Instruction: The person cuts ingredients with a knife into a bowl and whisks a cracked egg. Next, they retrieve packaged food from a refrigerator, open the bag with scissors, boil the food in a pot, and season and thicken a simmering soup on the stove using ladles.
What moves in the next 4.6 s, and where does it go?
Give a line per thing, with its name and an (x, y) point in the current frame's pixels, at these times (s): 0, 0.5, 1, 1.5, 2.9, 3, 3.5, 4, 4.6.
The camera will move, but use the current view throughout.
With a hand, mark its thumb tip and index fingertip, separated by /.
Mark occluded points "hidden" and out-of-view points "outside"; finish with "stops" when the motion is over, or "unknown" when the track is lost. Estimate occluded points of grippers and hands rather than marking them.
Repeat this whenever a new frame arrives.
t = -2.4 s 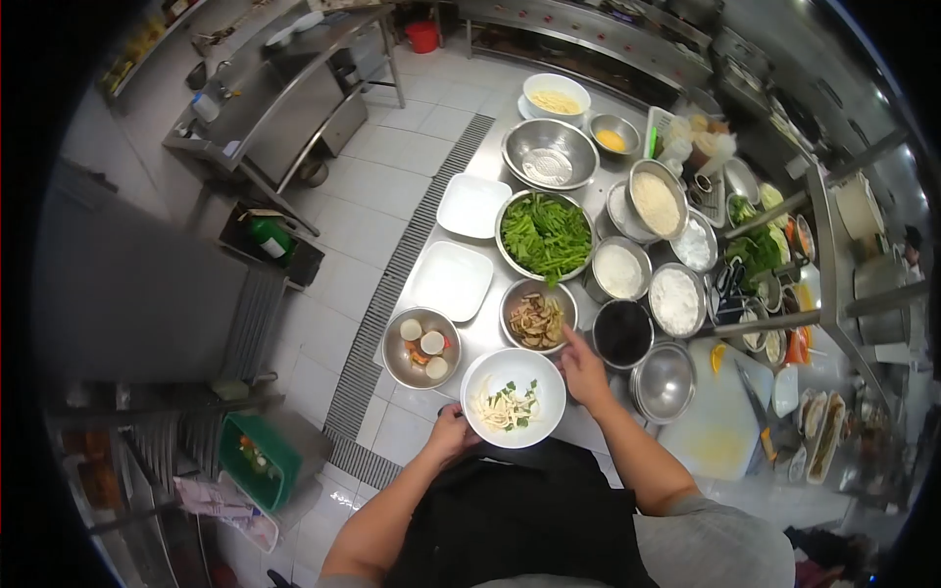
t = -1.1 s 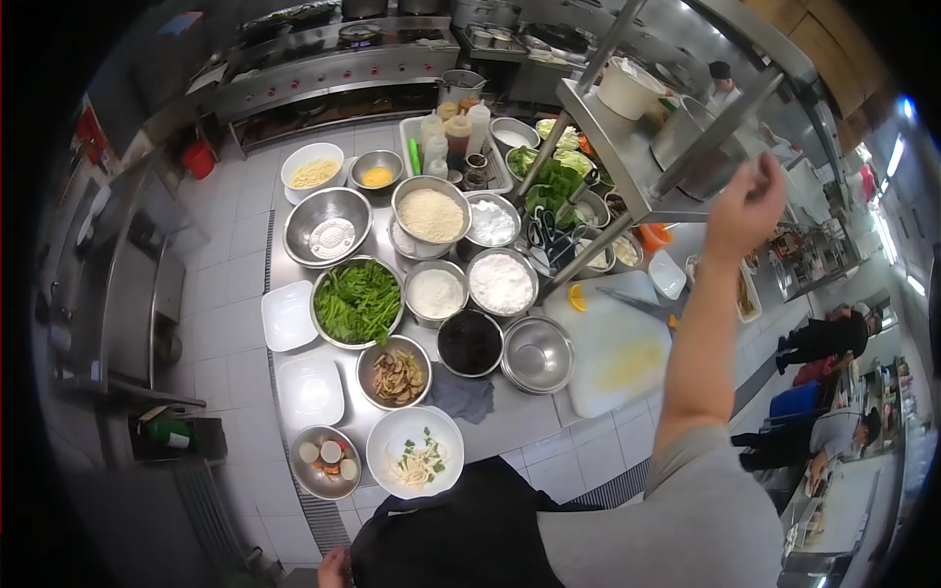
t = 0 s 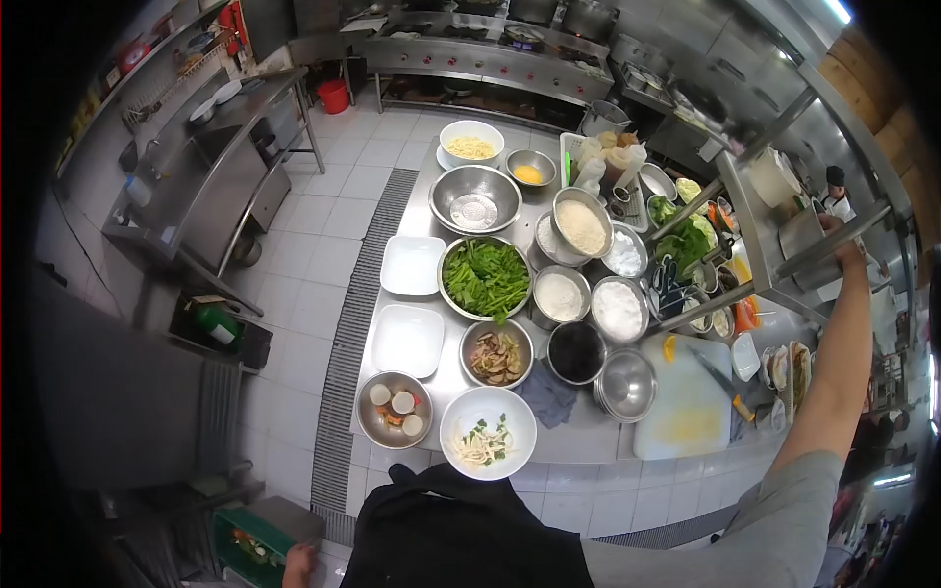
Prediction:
white egg: hidden hidden (870, 361) (734, 96) (420, 161) (423, 152) (505, 114) (530, 150) (539, 145)
left hand: (312, 541)/(314, 539) (282, 504)/(282, 499) (247, 344)/(249, 327) (231, 459)/(230, 456) (279, 183)/(283, 181) (318, 142)/(323, 141) (497, 106)/(514, 110) (525, 147)/(537, 151) (536, 145)/(545, 148)
right hand: (814, 226)/(810, 218) (861, 270)/(872, 287) (861, 342)/(866, 352) (711, 86)/(729, 93) (416, 161)/(433, 160) (422, 149)/(436, 156) (507, 120)/(513, 124) (525, 147)/(537, 155) (531, 144)/(545, 148)

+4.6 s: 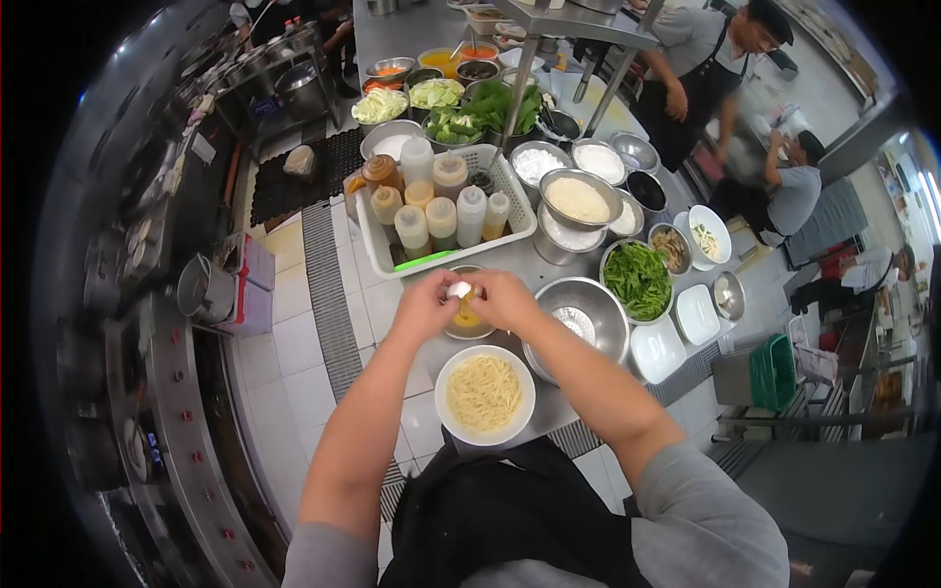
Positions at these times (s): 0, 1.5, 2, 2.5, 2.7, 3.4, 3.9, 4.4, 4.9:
metal fork: hidden hidden hidden hidden hidden hidden (649, 186) (468, 308) (474, 312)
small steel bowl of egg: (468, 312) (468, 312) (468, 312) (468, 312) (468, 312) (468, 312) (464, 301) (452, 310) (445, 310)
left hand: (457, 296)/(458, 280) (350, 399)/(350, 392) (355, 354)/(363, 354) (384, 382)/(388, 381) (399, 376)/(401, 373) (438, 332)/(438, 334) (434, 319)/(433, 325) (426, 330)/(424, 335) (421, 329)/(419, 334)
right hand: (473, 298)/(464, 278) (704, 466)/(695, 472) (662, 384)/(654, 389) (589, 190)/(600, 179) (577, 149)/(588, 141) (587, 119)/(589, 121) (645, 195)/(639, 198) (498, 300)/(501, 301) (495, 310)/(502, 308)

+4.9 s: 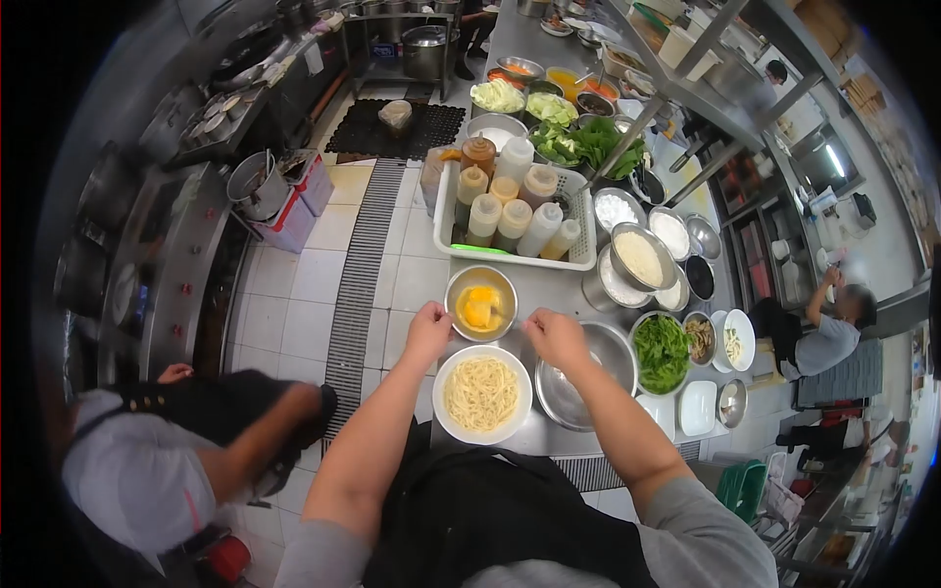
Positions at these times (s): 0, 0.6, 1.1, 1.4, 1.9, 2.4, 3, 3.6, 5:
metal fork: (507, 316) (506, 319) (506, 315) (503, 306) (506, 311) (504, 320) (513, 310) (538, 318) hidden
small steel bowl of egg: (481, 303) (475, 300) (474, 299) (476, 301) (474, 301) (477, 298) (489, 301) (503, 303) (521, 316)
left hand: (451, 310)/(447, 315) (446, 307)/(442, 313) (445, 307)/(440, 312) (445, 310)/(441, 315) (445, 310)/(441, 314) (447, 308)/(443, 313) (460, 310)/(458, 315) (466, 311)/(463, 316) (498, 410)/(486, 387)
right hand: (527, 322)/(533, 325) (526, 318)/(531, 321) (527, 314)/(533, 318) (527, 319)/(531, 321) (526, 317)/(530, 320) (525, 318)/(531, 315) (532, 320)/(537, 322) (567, 329)/(566, 328) (684, 568)/(684, 573)

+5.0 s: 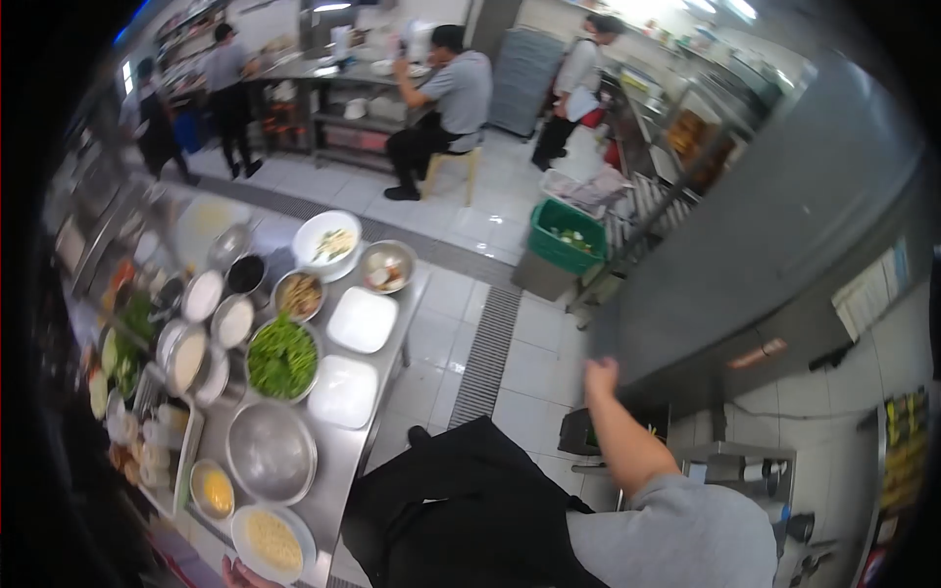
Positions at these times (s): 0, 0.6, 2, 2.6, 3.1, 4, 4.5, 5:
refrigerator door: (750, 235) (767, 248) (671, 106) (665, 109) (756, 174) (716, 227) (716, 227) hidden
clear plastic bag of food: hidden hidden (762, 212) (740, 233) (701, 268) (494, 298) (375, 360) (342, 489)
left hand: (238, 565)/(226, 561) (504, 300)/(505, 284) (573, 150)/(569, 157) (576, 157)/(570, 164) (664, 237)/(663, 234) (467, 317)/(463, 311) (364, 375)/(359, 380) (351, 496)/(347, 502)
right hand: (587, 357)/(600, 353) (714, 317)/(734, 328) (764, 218)/(766, 205) (739, 233)/(748, 235) (702, 274)/(706, 256) (499, 312)/(490, 270) (399, 354)/(359, 323) (227, 298)/(219, 287)

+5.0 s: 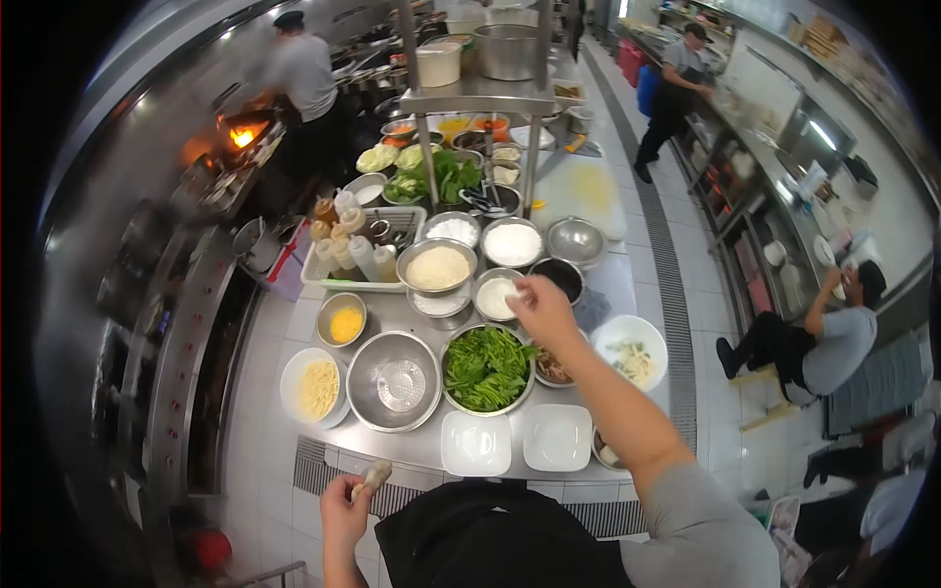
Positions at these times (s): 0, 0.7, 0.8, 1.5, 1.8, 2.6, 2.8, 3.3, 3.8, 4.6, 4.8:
clear plastic bag of food: (373, 478) (382, 537) (384, 524) (378, 418) (382, 425) (375, 434) (382, 433) (395, 434) (397, 422) stops
black-handled kitchen scissors: hidden (472, 193) (473, 194) (462, 325) (415, 442) (415, 461) (406, 447) (415, 438) (420, 430) (503, 206) hidden
left hand: (369, 488)/(362, 484) (375, 543)/(369, 543) (377, 528)/(371, 529) (370, 418)/(366, 413) (367, 425)/(366, 417) (361, 424)/(364, 418) (367, 420)/(370, 415) (382, 418)/(385, 415) (382, 411)/(383, 406) (364, 432)/(365, 430) (370, 437)/(367, 443)
right hand: (510, 299)/(518, 279) (473, 198)/(476, 186) (475, 196)/(480, 184) (462, 363)/(467, 342) (416, 455)/(420, 443) (429, 483)/(441, 458) (421, 471)/(433, 446) (427, 453)/(435, 434) (433, 445)/(443, 430) (514, 212)/(525, 199) (510, 196)/(517, 189)

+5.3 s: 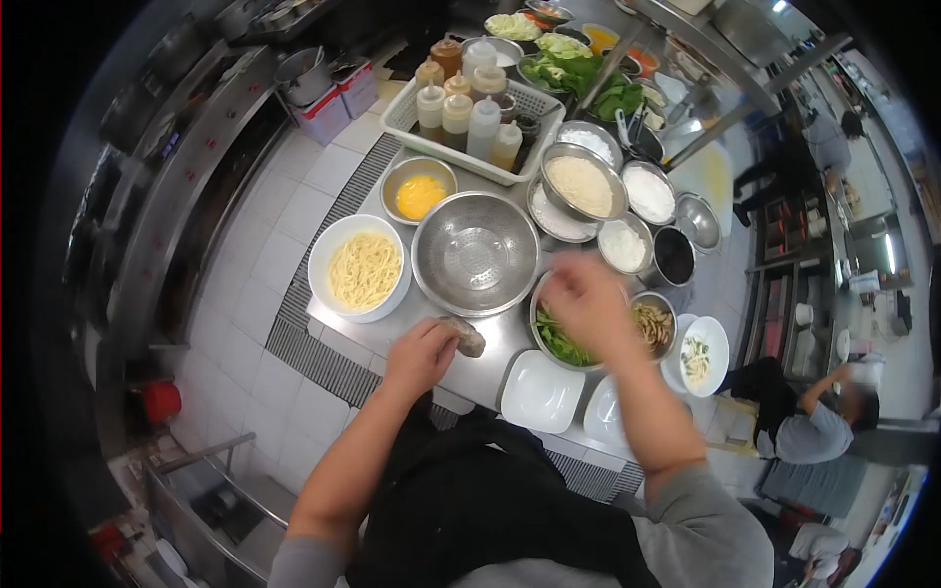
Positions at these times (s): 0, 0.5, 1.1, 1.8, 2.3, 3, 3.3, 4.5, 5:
clear plastic bag of food: (463, 337) (459, 335) (479, 379) (667, 459) (670, 438) (677, 430) (685, 440) (679, 491) (705, 574)
left hand: (454, 340)/(454, 331) (438, 345)/(440, 336) (459, 370)/(461, 360) (673, 478)/(696, 457) (668, 438)/(662, 436) (692, 447)/(687, 448) (703, 462)/(699, 463) (701, 498)/(724, 494) (690, 555)/(722, 546)
right hand: (552, 282)/(558, 261) (460, 350)/(478, 329) (478, 397)/(501, 374) (683, 470)/(683, 446) (691, 454)/(689, 434) (681, 443)/(691, 427) (685, 455)/(695, 443) (710, 496)/(715, 472) outside/(684, 580)

